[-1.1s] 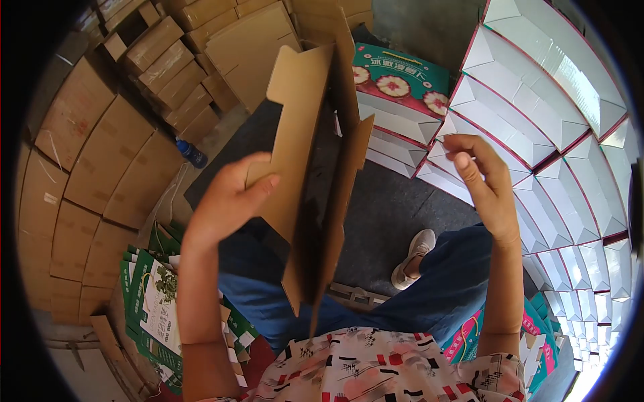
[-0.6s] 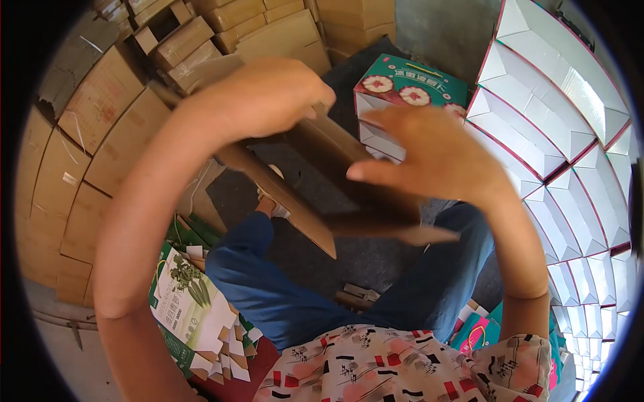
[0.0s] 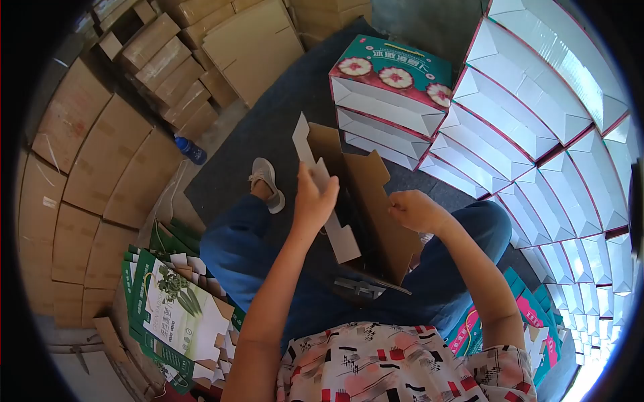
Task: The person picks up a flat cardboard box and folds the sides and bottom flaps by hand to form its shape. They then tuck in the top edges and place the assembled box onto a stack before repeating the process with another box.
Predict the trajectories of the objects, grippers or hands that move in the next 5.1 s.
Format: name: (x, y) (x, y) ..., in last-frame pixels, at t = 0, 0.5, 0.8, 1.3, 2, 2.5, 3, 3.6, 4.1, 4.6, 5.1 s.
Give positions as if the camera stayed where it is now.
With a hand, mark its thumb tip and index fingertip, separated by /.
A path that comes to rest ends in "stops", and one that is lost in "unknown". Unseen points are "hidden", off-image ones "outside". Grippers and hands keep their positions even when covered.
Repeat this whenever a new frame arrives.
teal and white cardboard gift box: (357, 211) (372, 198) (379, 199) (376, 201) (367, 190) (366, 192) (371, 192) (373, 198) (356, 179) stops
left hand: (332, 180)/(300, 158) (343, 192)/(325, 157) (358, 222)/(352, 182) (350, 219)/(350, 179) (351, 205)/(350, 169) (362, 211)/(351, 184) unknown
right hand: (393, 209)/(395, 209) (392, 189)/(400, 187) (399, 182)/(406, 183) (398, 183)/(408, 182) (378, 244)/(384, 233) (381, 238)/(381, 226) (373, 117)/(381, 113) (375, 158)/(384, 136) (408, 156)/(417, 177) (388, 195)/(376, 162) (390, 200)/(383, 177)

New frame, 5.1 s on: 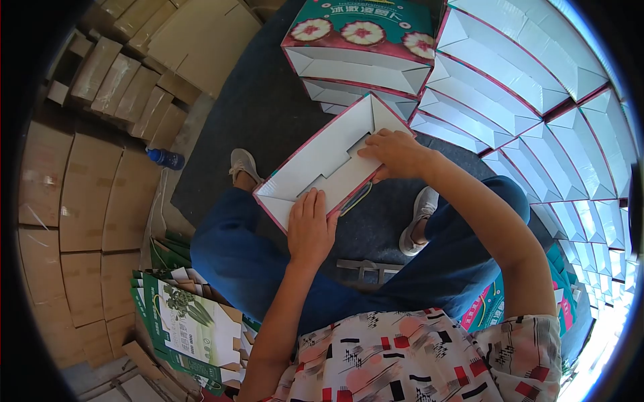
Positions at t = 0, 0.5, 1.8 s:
teal and white cardboard gift box: (332, 166) (326, 171) (340, 202)
left hand: (338, 215)/(321, 193) (237, 199)/(255, 195) (261, 206)/(275, 200)
right hand: (377, 181)/(365, 155) (384, 100)/(385, 108) (401, 156)/(402, 161)

